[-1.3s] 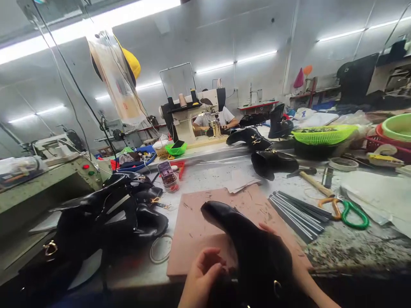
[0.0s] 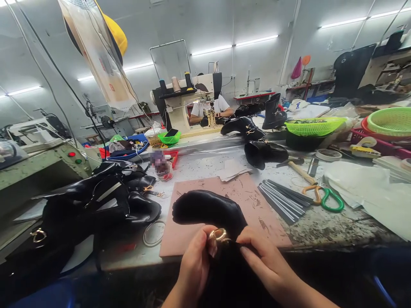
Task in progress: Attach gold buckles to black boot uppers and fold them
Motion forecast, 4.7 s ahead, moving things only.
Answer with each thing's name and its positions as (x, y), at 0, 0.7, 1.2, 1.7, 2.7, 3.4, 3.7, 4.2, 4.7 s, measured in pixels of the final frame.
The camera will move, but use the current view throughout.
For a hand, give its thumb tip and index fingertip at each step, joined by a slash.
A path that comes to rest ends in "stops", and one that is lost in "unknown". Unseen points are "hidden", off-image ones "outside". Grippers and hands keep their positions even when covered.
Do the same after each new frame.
black boot upper: (215, 221) (217, 220) (219, 224) (220, 225) (221, 226) (218, 222) (218, 221) (222, 224) (227, 224)
gold buckle: (218, 239) (229, 245) (239, 250) (238, 253) (234, 255) (234, 255) (233, 254) (232, 249) (236, 252)
left hand: (207, 234)/(219, 236) (235, 259)/(244, 241) (245, 257)/(247, 248) (244, 262)/(246, 248) (248, 267)/(245, 250) (244, 266)/(242, 249) (244, 265)/(239, 239) (244, 262)/(242, 245) (243, 261)/(246, 253)
right hand: (242, 246)/(238, 255) (245, 256)/(233, 257) (255, 242)/(249, 250) (265, 255)/(259, 235) (263, 248)/(247, 243) (244, 235)/(239, 237) (248, 241)/(247, 254) (256, 278)/(248, 274) (269, 287)/(262, 262)

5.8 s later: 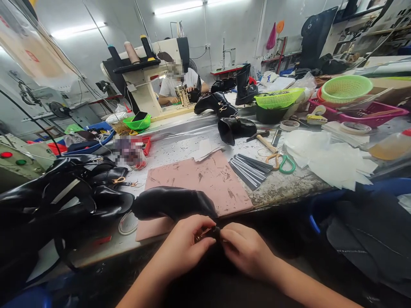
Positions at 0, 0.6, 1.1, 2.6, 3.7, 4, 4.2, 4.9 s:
gold buckle: (205, 233) (202, 232) (203, 228) (200, 231) (198, 228) stops
left hand: (211, 238)/(216, 228) (208, 232)/(208, 229) (207, 229)/(207, 224) (208, 237)/(208, 232) (207, 236)/(203, 227) (206, 233)/(202, 231) (206, 234)/(203, 230) (203, 239)/(203, 232)
right hand: (226, 237)/(218, 241) (219, 236)/(224, 236) (221, 243)/(215, 236) (212, 224)/(209, 224) (207, 219)/(209, 224) (206, 216)/(210, 220) (207, 222)/(209, 221) (204, 217)/(210, 221)

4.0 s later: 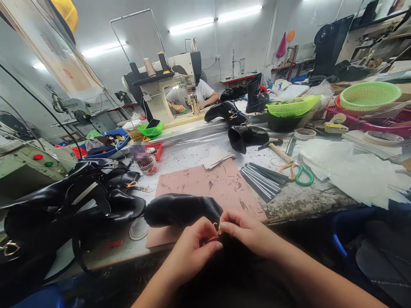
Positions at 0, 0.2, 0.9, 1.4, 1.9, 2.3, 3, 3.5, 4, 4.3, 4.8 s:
left hand: (220, 244)/(215, 241) (220, 245)/(217, 240) (217, 250)/(216, 243) (218, 248)/(215, 240) (215, 245)/(218, 234) (219, 246)/(217, 231) (216, 247)/(216, 238) (217, 242)/(212, 236) (217, 244)/(224, 237) (213, 248)/(221, 245) (217, 244)/(214, 232)
right hand: (220, 226)/(224, 230) (221, 232)/(223, 232) (218, 227)/(223, 232) (231, 242)/(216, 224) (230, 243)/(221, 234) (219, 234)/(224, 235) (216, 232)/(221, 236) (217, 228)/(220, 230) (216, 227)/(214, 234) (216, 232)/(212, 237) (217, 227)/(217, 230)

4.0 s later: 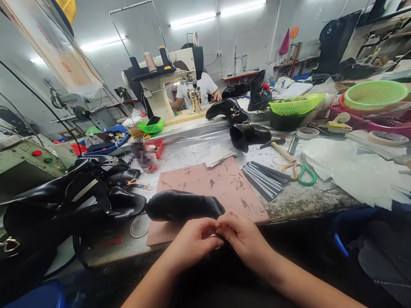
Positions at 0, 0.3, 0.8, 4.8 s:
black boot upper: (191, 209) (191, 209) (190, 208) (185, 174)
left hand: (220, 244)/(226, 236) (215, 247)/(224, 244) (220, 243)/(216, 232) (225, 175)/(223, 168)
right hand: (219, 227)/(216, 234) (218, 231)/(215, 236) (220, 226)/(220, 229) (214, 158)/(215, 156)

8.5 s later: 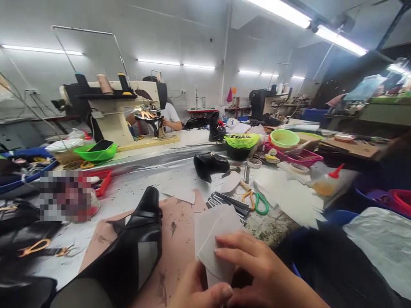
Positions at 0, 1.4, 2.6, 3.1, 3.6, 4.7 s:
black boot upper: (128, 257) (128, 257) (128, 257) (128, 257) (128, 257) (129, 272)
white notched stiffener sheet: (220, 242) (279, 199) (226, 221) (168, 269) (194, 291) outside
white stiffener sheet: (204, 227) hidden (184, 205) stops
right hand: (225, 306)/(216, 255) (287, 208)/(284, 205) (237, 227)/(233, 231) (211, 188)/(211, 190) (205, 295)/(193, 269) (149, 286)/(140, 285)

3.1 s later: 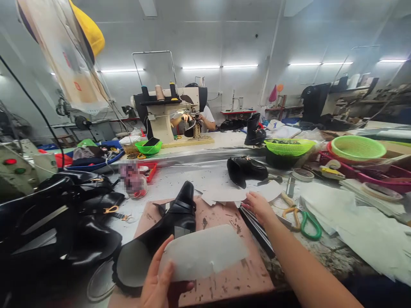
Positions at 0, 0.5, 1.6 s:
black boot upper: (164, 233) (164, 233) (176, 239)
white notched stiffener sheet: (204, 252) (225, 281) (170, 281)
left hand: (176, 257)/(168, 237) (183, 288)/(190, 271) (214, 281)/(200, 252)
right hand: (246, 190)/(246, 193) (236, 289)/(225, 262) (184, 262)/(177, 259)

